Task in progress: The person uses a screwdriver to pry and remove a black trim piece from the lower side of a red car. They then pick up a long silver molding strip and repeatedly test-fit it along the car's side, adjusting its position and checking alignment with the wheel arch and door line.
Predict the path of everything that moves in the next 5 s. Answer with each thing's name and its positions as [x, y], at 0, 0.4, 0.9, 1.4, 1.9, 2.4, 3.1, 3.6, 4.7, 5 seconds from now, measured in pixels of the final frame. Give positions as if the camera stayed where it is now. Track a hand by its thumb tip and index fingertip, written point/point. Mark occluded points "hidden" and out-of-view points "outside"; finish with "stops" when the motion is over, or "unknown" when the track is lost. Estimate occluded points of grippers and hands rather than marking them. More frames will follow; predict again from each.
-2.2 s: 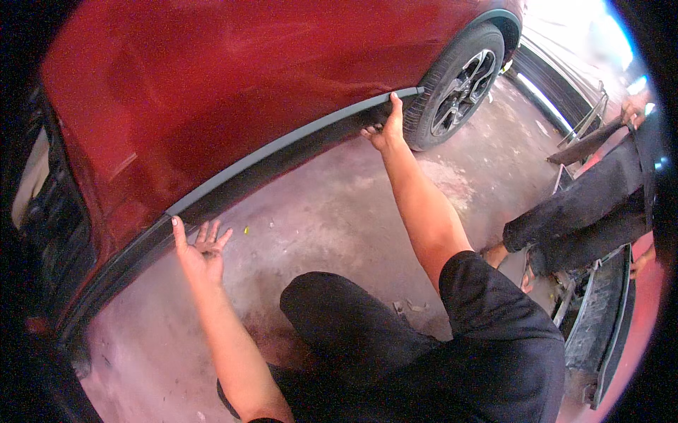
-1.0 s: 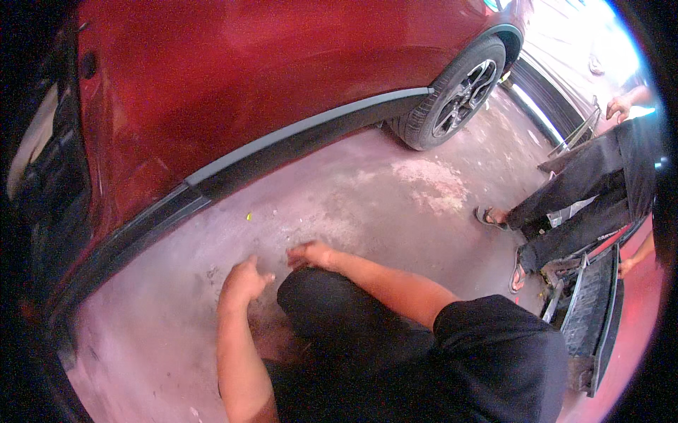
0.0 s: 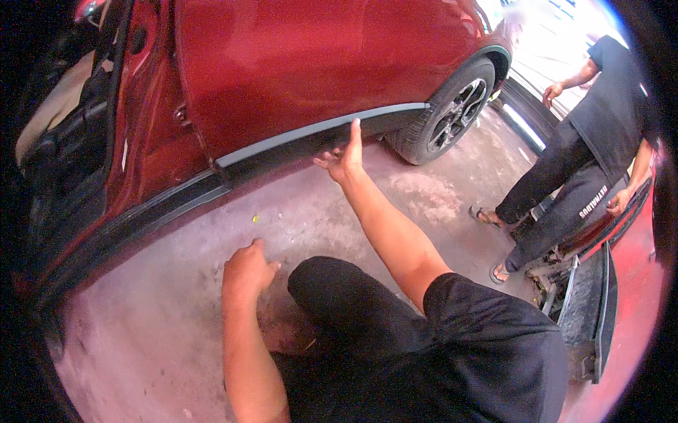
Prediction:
left hand: [275, 269]/[256, 247] [282, 271]/[265, 250] [278, 234]/[264, 222] [284, 227]/[270, 210] [272, 227]/[261, 212] [269, 229]/[256, 212] [262, 236]/[248, 219] [270, 233]/[259, 222] [214, 238]/[199, 229] [235, 264]/[224, 266]
right hand: [357, 123]/[346, 144] [338, 126]/[330, 145] [346, 107]/[338, 122] [287, 118]/[285, 139] [283, 114]/[276, 133] [243, 124]/[266, 146] [397, 92]/[383, 104] [370, 126]/[372, 132] [310, 267]/[308, 264] [289, 205]/[286, 202]

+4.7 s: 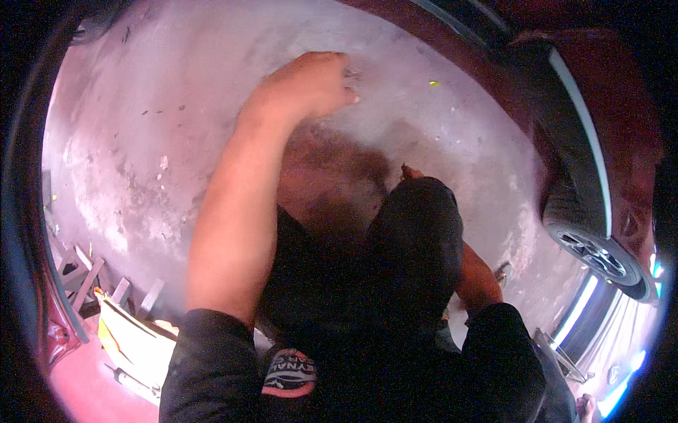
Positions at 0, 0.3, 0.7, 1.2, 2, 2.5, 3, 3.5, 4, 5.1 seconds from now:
blue-handled hand tool: hidden [449, 166] [439, 191] [176, 348] [229, 416] hidden hidden [274, 401] stops
white cloth rag: hidden hidden [190, 419] [190, 419] [190, 419] [206, 380] outside hidden hidden [362, 404]
left hand: [348, 95]/[340, 63] [339, 139]/[326, 123] [397, 266]/[361, 229] [192, 335]/[208, 333] [242, 398]/[246, 399] [251, 381]/[250, 391] [226, 421]/[215, 409] unknown
right hand: [392, 188]/[392, 180] [450, 144]/[449, 134] [427, 119]/[407, 113] [370, 240]/[372, 217] [447, 225]/[445, 215] [436, 242]/[435, 225] [350, 338]/[363, 294] unknown

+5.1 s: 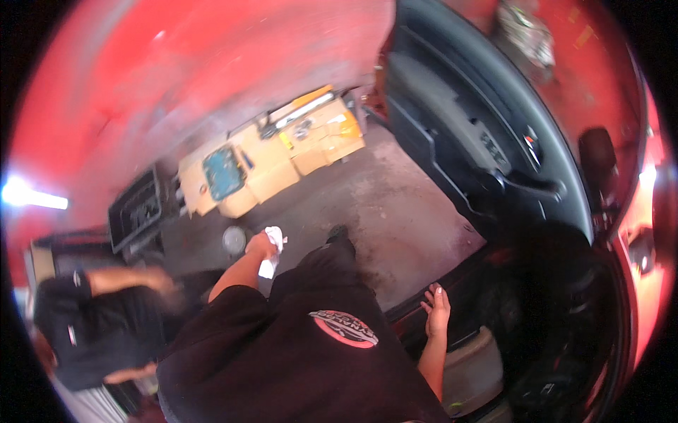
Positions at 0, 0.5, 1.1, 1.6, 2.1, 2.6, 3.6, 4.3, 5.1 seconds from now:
white cloth rag: [272, 247] [290, 251] [283, 181] [252, 148] [247, 144] stops
red rear car door: [310, 331] [310, 331] [310, 331] [310, 331] [310, 331] [310, 331] [310, 331] [310, 331] outside
left hand: [276, 246]/[268, 236] [290, 244]/[276, 242] [275, 167]/[255, 180] [245, 159]/[233, 164] [385, 244]/[389, 243] [384, 208]/[389, 204] [203, 351]/[206, 351] [153, 415]/outside outside
right hand: [440, 288]/[435, 284] [428, 246]/[424, 260] [402, 157]/[403, 167] [361, 123]/[364, 125] [289, 113]/[296, 111] [243, 183]/[243, 179] [150, 286]/[148, 282] [164, 350]/[164, 349] [145, 383]/[151, 385]

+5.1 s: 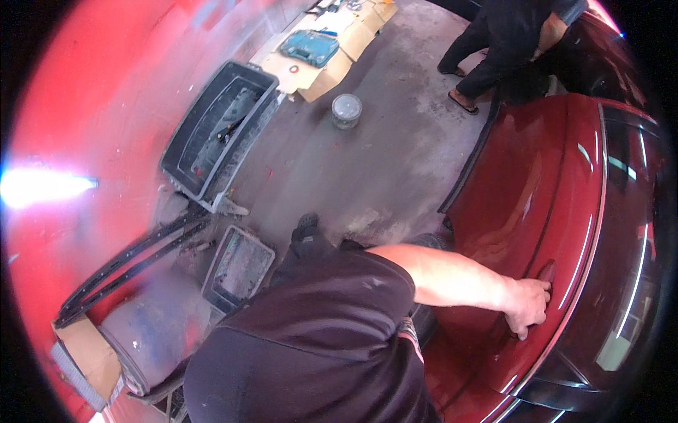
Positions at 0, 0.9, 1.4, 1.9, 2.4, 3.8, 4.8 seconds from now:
red rear car door: [540, 211] [536, 195] stops
left hand: [525, 333]/[535, 314] [383, 216]/[388, 188] [224, 184]/[221, 179] [228, 148]/[227, 142] [230, 132]/[224, 119] [196, 143]/[197, 146] [225, 113]/[224, 109]
right hand: [402, 345]/[405, 343] [394, 312]/[396, 302] [401, 308]/[403, 294] [359, 333]/[369, 326] [290, 239]/[294, 241] [307, 275]/[315, 277] [298, 191]/[283, 208]

